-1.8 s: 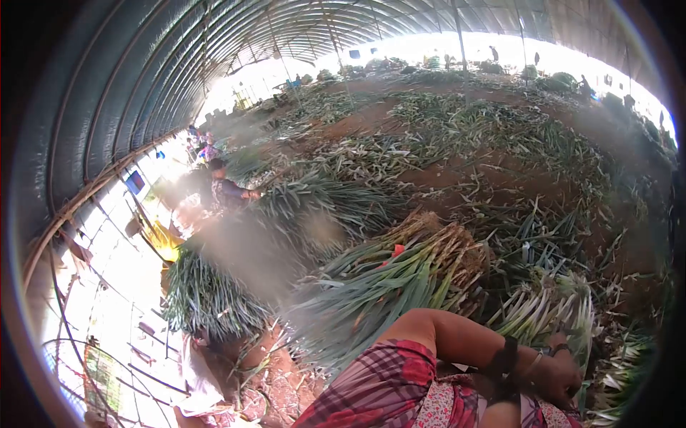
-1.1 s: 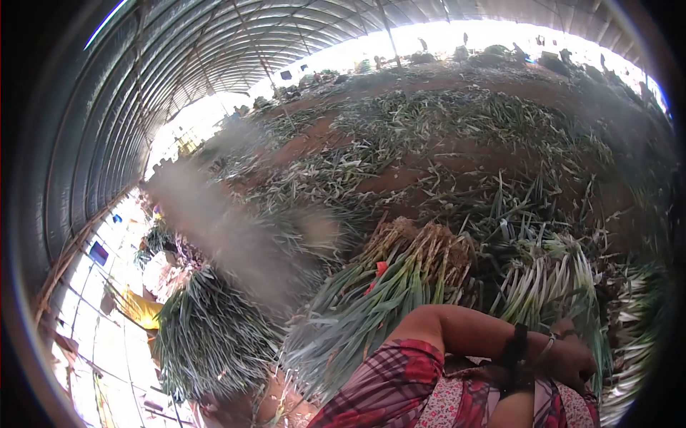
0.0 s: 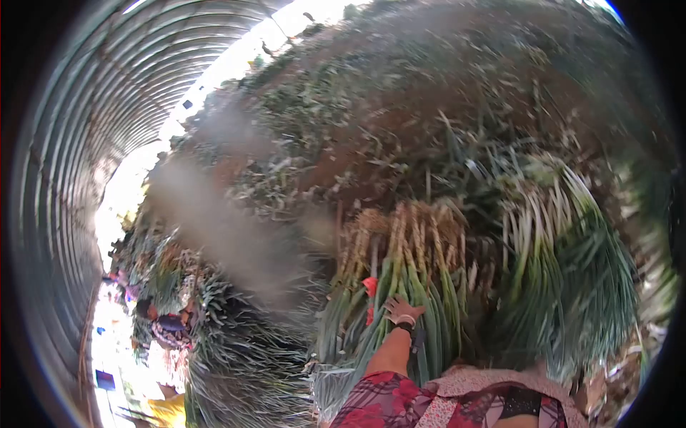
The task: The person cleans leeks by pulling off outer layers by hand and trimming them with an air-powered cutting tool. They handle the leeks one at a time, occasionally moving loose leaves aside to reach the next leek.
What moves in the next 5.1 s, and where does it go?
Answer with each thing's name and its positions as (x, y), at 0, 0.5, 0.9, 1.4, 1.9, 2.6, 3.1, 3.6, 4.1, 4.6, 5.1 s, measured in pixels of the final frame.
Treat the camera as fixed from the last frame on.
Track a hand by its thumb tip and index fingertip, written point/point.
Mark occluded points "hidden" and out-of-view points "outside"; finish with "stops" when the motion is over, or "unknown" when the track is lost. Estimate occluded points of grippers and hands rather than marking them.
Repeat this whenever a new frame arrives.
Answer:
air-powered cutting tool: hidden (556, 330) (476, 312) (445, 305) (445, 305) (445, 305) (501, 313) (506, 303) (505, 300) (505, 296) (504, 292)
peeled leek: hidden hidden hidden hidden (510, 278) (531, 303) (523, 296) (515, 274) (509, 250) (514, 247) (514, 247)
left hand: (425, 307)/(395, 294) (418, 308)/(385, 295) (414, 310)/(381, 292) (433, 287)/(427, 269) (432, 286)/(426, 270) (432, 286)/(423, 270) (435, 285)/(424, 271) (432, 286)/(422, 271) (431, 287)/(423, 271) (429, 286)/(420, 271) (488, 285)/(475, 273)
right hand: (555, 396)/(564, 374) (554, 350)/(568, 322) (479, 326)/(490, 303) (474, 301)/(473, 295) (489, 334)/(491, 332) (534, 352)/(536, 353) (520, 338)/(518, 336) (514, 280)/(518, 271) (504, 299)/(505, 281) (504, 315)/(502, 299) (511, 310)/(510, 295)

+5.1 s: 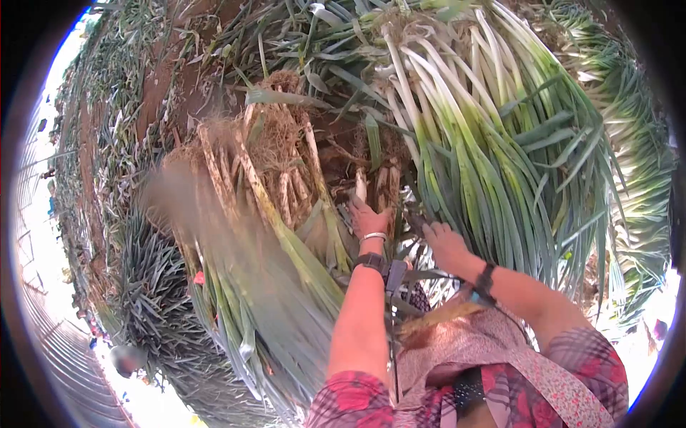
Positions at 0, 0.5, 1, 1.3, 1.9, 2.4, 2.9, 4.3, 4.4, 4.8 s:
air-powered cutting tool: (416, 223) hidden hidden hidden (428, 217) (473, 206) (532, 236) (388, 166) (386, 137) (414, 225)
peeled leek: (423, 144) (423, 144) (423, 144) (423, 144) (423, 144) (423, 144) (432, 157) (434, 169) hidden hidden
thick leek: (361, 205) (363, 215) (344, 181) (348, 181) (345, 180) (345, 180) (345, 180) (345, 187) (346, 183) (356, 189)
slender leek: (392, 198) (386, 206) (363, 163) stops
left hand: (385, 209)/(357, 193) (373, 217)/(370, 218) (361, 216)/(336, 196) (367, 215)/(338, 201) (447, 240)/(445, 224) (466, 243)/(469, 228) (449, 186)/(426, 163) (370, 204)/(347, 204) (373, 201)/(346, 202) (380, 212)/(370, 215)
right hand: (435, 249)/(427, 224) (383, 231)/(387, 224) (392, 206)/(400, 166) (426, 223)/(422, 196) (449, 224)/(443, 184) (475, 237)/(481, 187) (537, 274)/(533, 226) (418, 177)/(397, 148) (417, 161)/(399, 129) (442, 251)/(421, 214)

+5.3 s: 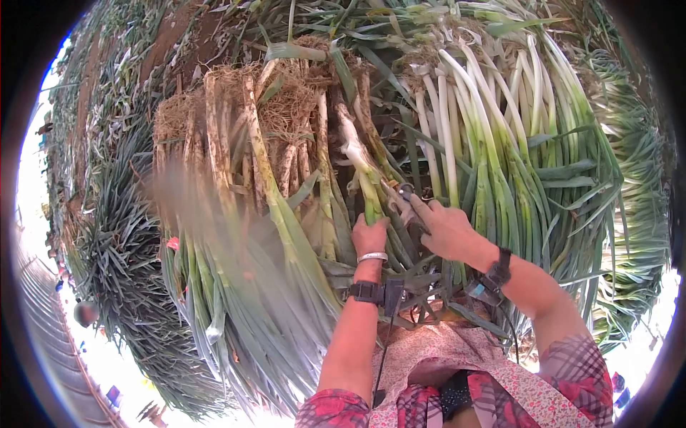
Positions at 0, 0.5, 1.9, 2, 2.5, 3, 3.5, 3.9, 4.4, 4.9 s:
air-powered cutting tool: (408, 207) (402, 168) (420, 210) (420, 213) (417, 206) (408, 188) (413, 205) (411, 226) (384, 184) (374, 183)
thick leek: (367, 182) (370, 201) (372, 198) (372, 198) (372, 198) (372, 198) (373, 194) (374, 203) (370, 214) (359, 223)
left hand: (387, 219)/(375, 218) (381, 248)/(369, 229) (354, 409)/(348, 400) (354, 410)/(348, 402) (353, 415)/(349, 410) (372, 270)/(362, 262) (386, 214)/(372, 207) (386, 228)/(369, 219) (382, 230)/(367, 220) (366, 237)/(367, 220)
right hand: (427, 236)/(417, 194) (417, 189)/(408, 151) (447, 239)/(430, 196) (446, 240)/(429, 198) (443, 225)/(424, 190) (426, 216)/(415, 174) (430, 238)/(422, 193) (426, 253)/(420, 208) (397, 201)/(393, 166) (396, 208)/(386, 165)

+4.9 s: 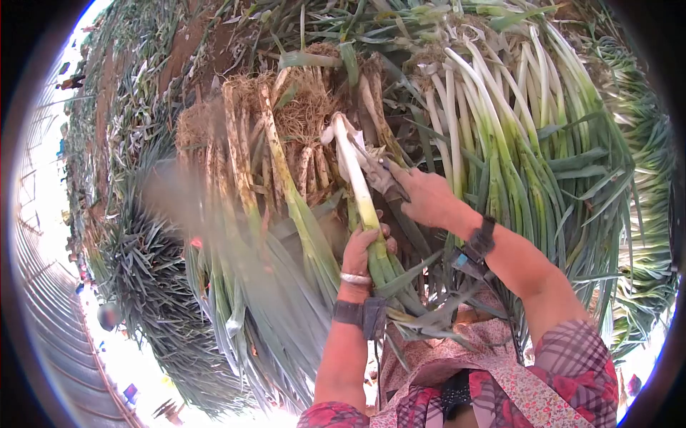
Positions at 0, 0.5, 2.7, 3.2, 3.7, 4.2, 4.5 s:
air-powered cutting tool: (386, 180) (425, 180) (481, 255) (447, 207) (416, 161) (405, 156) (402, 154)
thick leek: (368, 214) (386, 190) hidden hidden hidden hidden hidden
slender leek: (390, 144) (390, 144) (390, 144) (392, 155) (390, 149) (395, 186) (396, 209)
left hand: (378, 231)/(380, 215) (392, 218)/(393, 196) (384, 118)/(373, 112) (410, 181)/(395, 176) (410, 171)/(393, 174) (413, 206)/(397, 204) (412, 228)/(396, 222)
right hand: (408, 203)/(397, 162) (445, 213)/(436, 162) (492, 281)/(489, 238) (465, 231)/(453, 195) (430, 182)/(418, 148) (424, 178)/(412, 141) (422, 180)/(412, 143)

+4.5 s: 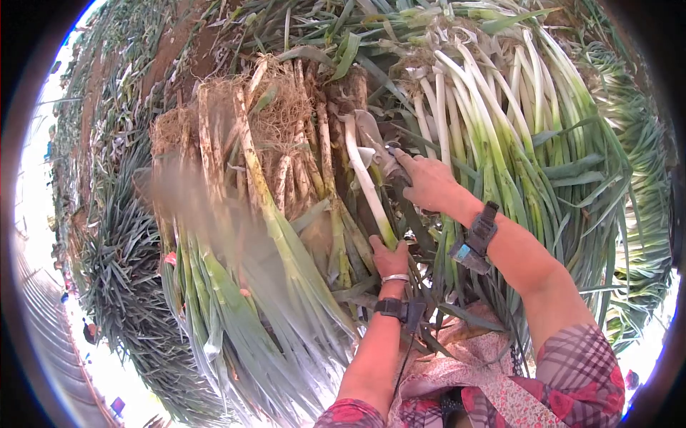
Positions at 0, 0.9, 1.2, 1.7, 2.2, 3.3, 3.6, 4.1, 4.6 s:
air-powered cutting tool: (390, 163) (481, 250) (458, 275) (423, 242) (429, 254) (415, 267) (411, 254) (413, 193) (396, 166)
slender leek: (383, 223) outside hidden hidden hidden hidden hidden hidden hidden
long leek: hidden hidden (373, 171) (373, 171) (384, 187) (381, 213) (379, 212) (387, 220) (382, 229)
left hand: (401, 242)/(382, 236) (385, 53)/(364, 36) (374, 242)/(353, 225) (377, 202)/(349, 190) (389, 222)/(369, 212) (381, 242)/(372, 231) (387, 242)/(371, 236) (396, 245)/(382, 239) (391, 255)/(395, 250)
right hand: (412, 192)/(401, 151) (489, 278)/(491, 230) (473, 300)/(465, 255) (434, 261)/(431, 218) (446, 283)/(434, 241) (432, 292)/(426, 254) (429, 278)/(423, 239) (430, 215)/(423, 176) (417, 189)/(407, 154)

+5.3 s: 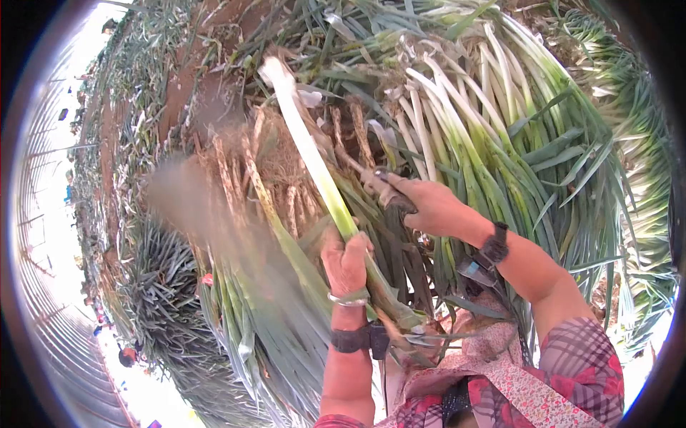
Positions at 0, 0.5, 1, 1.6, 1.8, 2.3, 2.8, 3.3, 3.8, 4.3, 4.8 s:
air-powered cutting tool: (386, 189) (431, 189) (396, 189) (516, 164) (445, 211) (417, 234) (432, 245) (423, 250) (416, 240) (410, 233) (406, 220)
long leek: (334, 203) (396, 221) (390, 246) (500, 154) (488, 148) stops
loose outer leek leaves: hidden (353, 179) (353, 179) (353, 179) (353, 179) (356, 177) (337, 140) (302, 101) hidden hidden hidden
leek with roots: (368, 160) (368, 160) (368, 160) (368, 160) (368, 160) (368, 160) (368, 160) (378, 192) (380, 193) (377, 193) (383, 203)
left hand: (359, 234)/(360, 222) (410, 239)/(409, 241) (393, 260)/(412, 247) (510, 198)/(494, 179) (459, 231)/(453, 220) (389, 208)/(361, 208) (345, 162)/(340, 160) (396, 225)/(383, 221) (399, 214)/(380, 217) (401, 223)/(386, 226) (406, 229)/(392, 232)
right hand: (412, 214)/(396, 173) (448, 213)/(436, 174) (415, 203)/(402, 172) (525, 190)/(518, 141) (465, 233)/(451, 192) (433, 246)/(421, 214) (449, 263)/(438, 226) (442, 262)/(431, 228) (431, 256)/(423, 224) (428, 248)/(415, 214) (424, 240)/(414, 206)

